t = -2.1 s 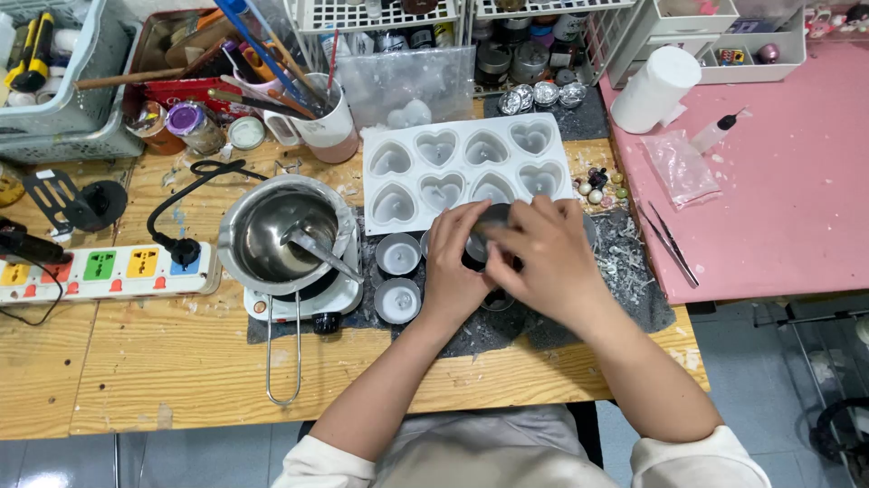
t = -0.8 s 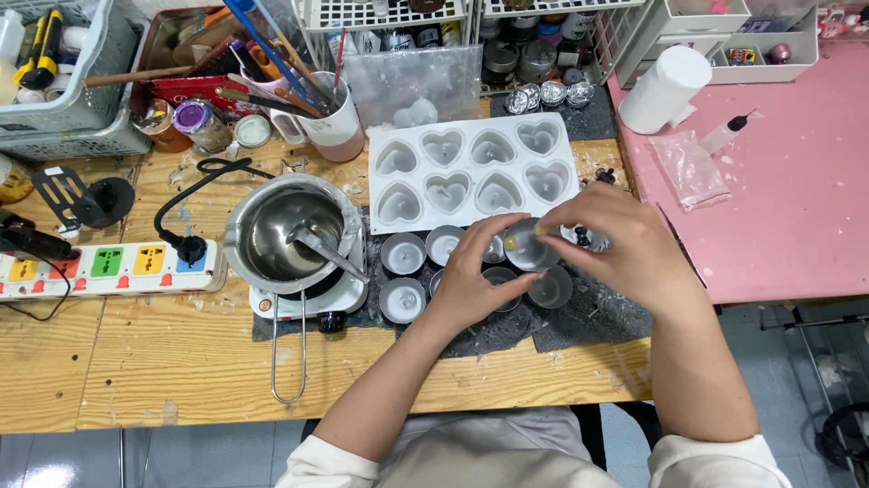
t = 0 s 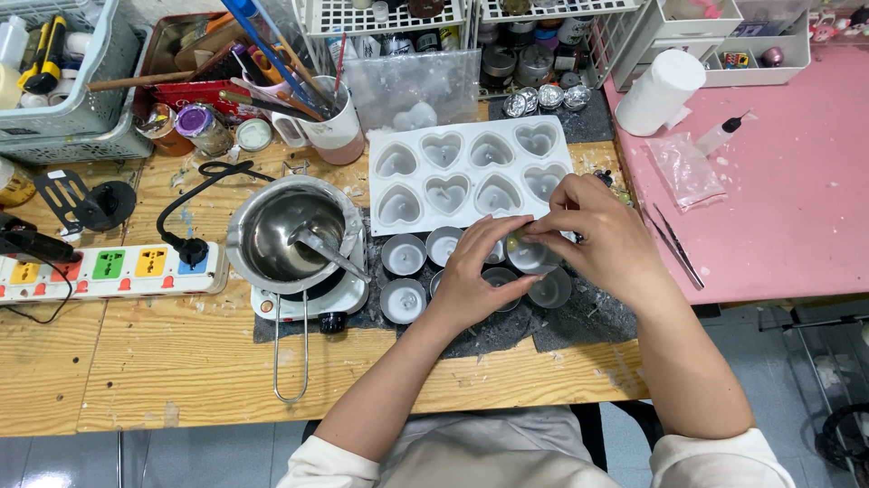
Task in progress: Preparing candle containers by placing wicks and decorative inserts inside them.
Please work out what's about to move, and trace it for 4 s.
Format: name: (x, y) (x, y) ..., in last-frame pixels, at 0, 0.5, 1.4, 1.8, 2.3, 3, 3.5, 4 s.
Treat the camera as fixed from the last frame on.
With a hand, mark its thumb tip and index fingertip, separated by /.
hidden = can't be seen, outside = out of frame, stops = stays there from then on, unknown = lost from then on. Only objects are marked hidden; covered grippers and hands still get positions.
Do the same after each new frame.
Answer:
round metal candle tin: (532, 248) (534, 250) (541, 255) (554, 256) (596, 274) (588, 268) stops
small yellow decoration: (513, 244) (520, 244) (532, 244) (539, 246) (588, 268) (581, 262) stops
left hand: (537, 281)/(525, 219) (537, 281)/(529, 219) (541, 288)/(536, 222) (552, 301)/(544, 217) (540, 293)/(544, 263) (534, 295)/(541, 255) (568, 321)/(578, 279) (567, 323)/(576, 276)
right hand: (535, 246)/(532, 228) (534, 234)/(540, 213) (540, 241)/(542, 218) (569, 240)/(571, 231) (614, 267)/(616, 256) (625, 285)/(635, 277) (596, 306)/(607, 292) (602, 268)/(607, 248)

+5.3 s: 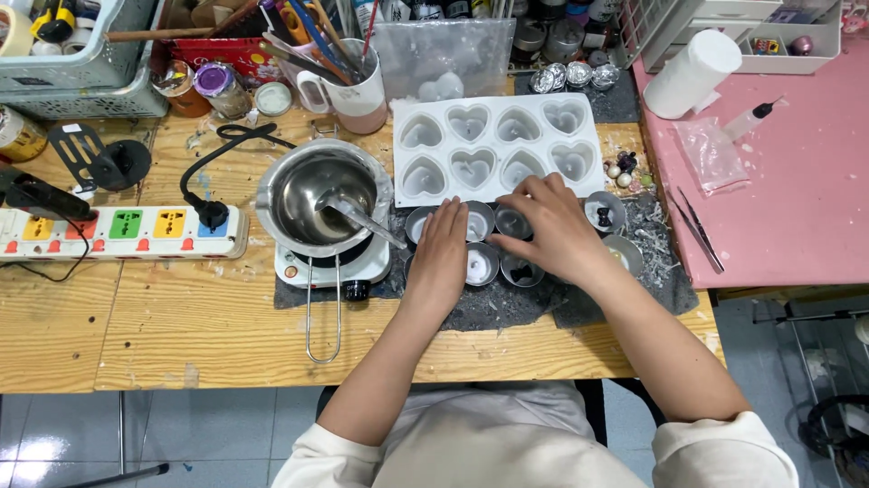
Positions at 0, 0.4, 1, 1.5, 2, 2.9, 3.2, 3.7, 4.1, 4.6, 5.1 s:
round metal candle tin: (475, 221) (473, 219) (481, 205) (513, 216) (531, 193) (537, 208) stops
left hand: (456, 242)/(460, 204) (461, 254)/(451, 203) (498, 266)/(448, 196) (523, 245)/(492, 188) (537, 221)/(521, 167) (541, 241)/(536, 180) (543, 243)/(537, 182) (543, 247)/(538, 187) (542, 248)/(537, 188) (542, 240)/(532, 181) (544, 242)/(533, 181)
right hand: (494, 242)/(501, 202) (472, 243)/(483, 202) (472, 226)/(479, 184) (497, 242)/(534, 176) (659, 169)/(661, 165) (545, 215)/(544, 195) (538, 215)/(536, 201) (537, 219)/(534, 206) (537, 224)/(533, 209) (650, 150)/(655, 145) (621, 163)/(626, 158)

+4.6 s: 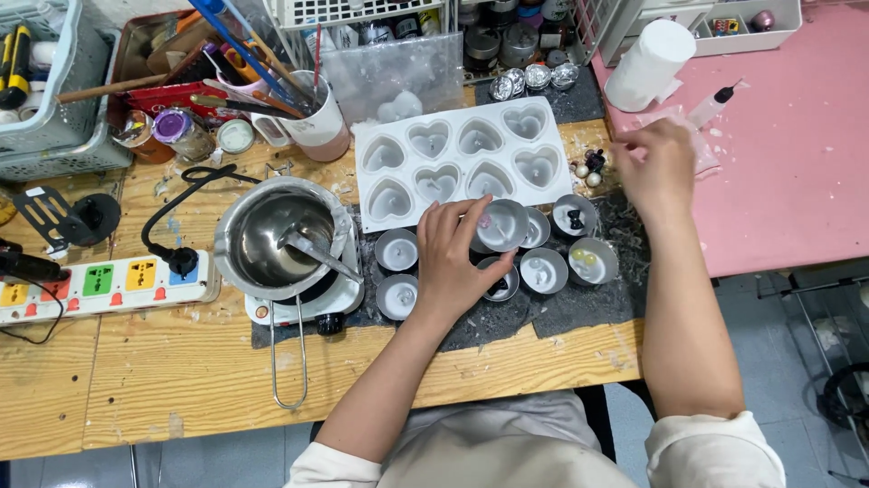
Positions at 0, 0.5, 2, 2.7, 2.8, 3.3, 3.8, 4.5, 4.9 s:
round metal candle tin: (500, 226) (501, 226) (500, 237) (482, 228) (471, 230) (437, 233) (439, 238) (439, 238) hidden
round metal candle tin: (451, 278) (451, 278) (451, 278) (451, 278) (451, 278) (451, 278) (451, 278) (449, 283) (475, 243)
small pink decoration: (485, 222) (484, 221) (485, 231) (465, 221) (453, 225) (426, 228) hidden hidden hidden
left hand: (509, 254)/(490, 197) (511, 255)/(491, 196) (511, 270)/(491, 208) (491, 264)/(468, 201) (475, 266)/(452, 203) (413, 265)/(410, 224) (422, 268)/(424, 233) (419, 276)/(428, 237) (451, 287)/(445, 227)
right hand: (615, 148)/(620, 143) (592, 161)/(595, 156) (504, 230)/(501, 216) (508, 214)/(507, 207) (494, 219)/(494, 211) (454, 221)/(468, 218) (447, 232)/(460, 224) (442, 314)/(459, 265) (462, 279)/(489, 226)

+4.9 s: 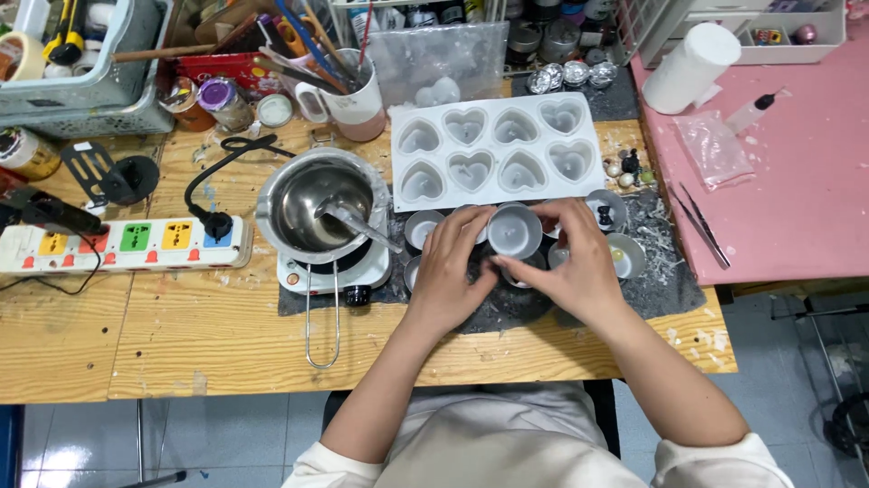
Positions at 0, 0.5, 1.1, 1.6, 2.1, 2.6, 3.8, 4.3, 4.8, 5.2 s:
round metal candle tin: (513, 230) (519, 187) (516, 203) (521, 203) (522, 206) (518, 204) (519, 205) (527, 207) (526, 198) (523, 204)
left hand: (488, 270)/(489, 209) (521, 222)/(509, 157) (535, 224)/(509, 172) (533, 228)/(514, 169) (533, 230)/(515, 172) (519, 219)/(510, 171) (522, 219)/(507, 171) (537, 235)/(526, 170) (533, 226)/(507, 170) (531, 232)/(514, 171)
right hand: (502, 261)/(533, 211) (515, 218)/(552, 176) (630, 142)/(638, 132) (620, 149)/(627, 144) (547, 201)/(553, 188) (521, 225)/(515, 208) (521, 230)/(514, 207) (555, 192)/(552, 177) (551, 193)/(563, 180) (544, 191)/(553, 182)

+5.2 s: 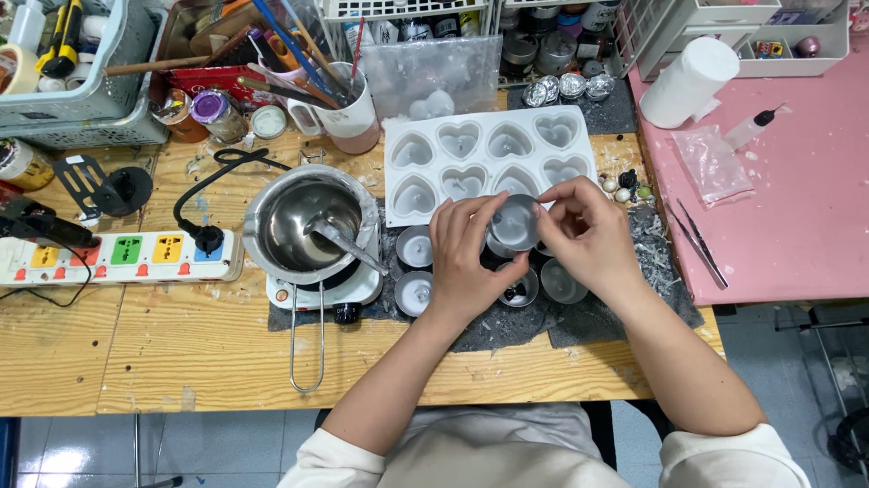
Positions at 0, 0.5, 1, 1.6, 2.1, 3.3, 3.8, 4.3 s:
round metal candle tin: (516, 224) (515, 223) (517, 225) (515, 222) (515, 222) (464, 291) (457, 290) hidden
left hand: (523, 255)/(505, 194) (526, 249)/(502, 191) (525, 252)/(507, 192) (523, 250)/(508, 194) (523, 251)/(508, 194) (481, 305)/(460, 260) (428, 318)/(395, 279) (420, 333)/(398, 310)
right hand: (537, 213)/(547, 203) (540, 212)/(550, 211) (630, 180)/(642, 169) (627, 183)/(636, 176) (635, 176)/(635, 163) (617, 188)/(621, 180) (523, 213)/(527, 191) (408, 314)/(426, 266)

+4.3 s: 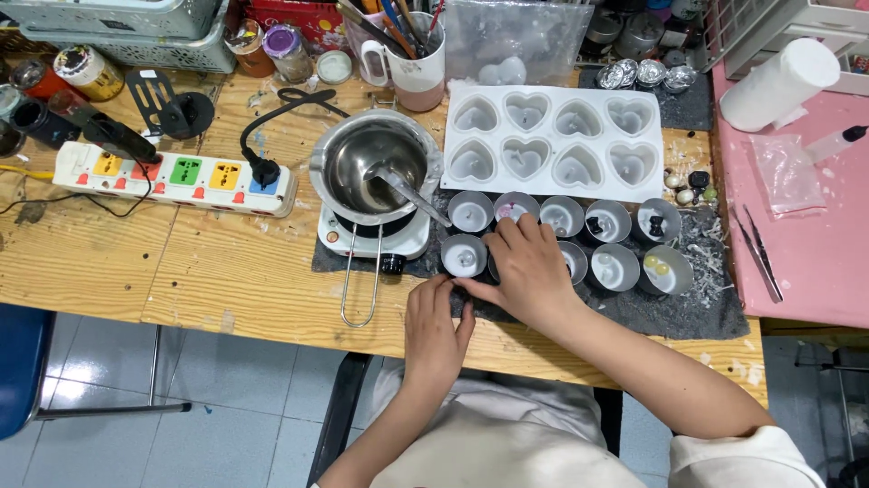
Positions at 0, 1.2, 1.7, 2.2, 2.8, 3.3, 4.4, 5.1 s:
round metal candle tin: (463, 256) (589, 201) (584, 214) (584, 212) (590, 213) (592, 218) (584, 229) (583, 232)
small black decoration: hidden hidden hidden hidden (648, 195) (642, 194) (601, 211) (586, 212)
left hand: (468, 307)/(451, 282) (590, 233)/(588, 167) (583, 248)/(584, 178) (585, 246)/(584, 176) (591, 248)/(583, 184) (597, 247)/(594, 180) (607, 256)/(582, 198) (594, 256)/(585, 200)
right hand: (464, 286)/(489, 242) (730, 177)/(738, 168) (705, 208)/(707, 191) (714, 207)/(725, 192) (664, 197)/(657, 188) (656, 205)/(656, 189) (622, 224)/(620, 208) (603, 232)/(600, 216)

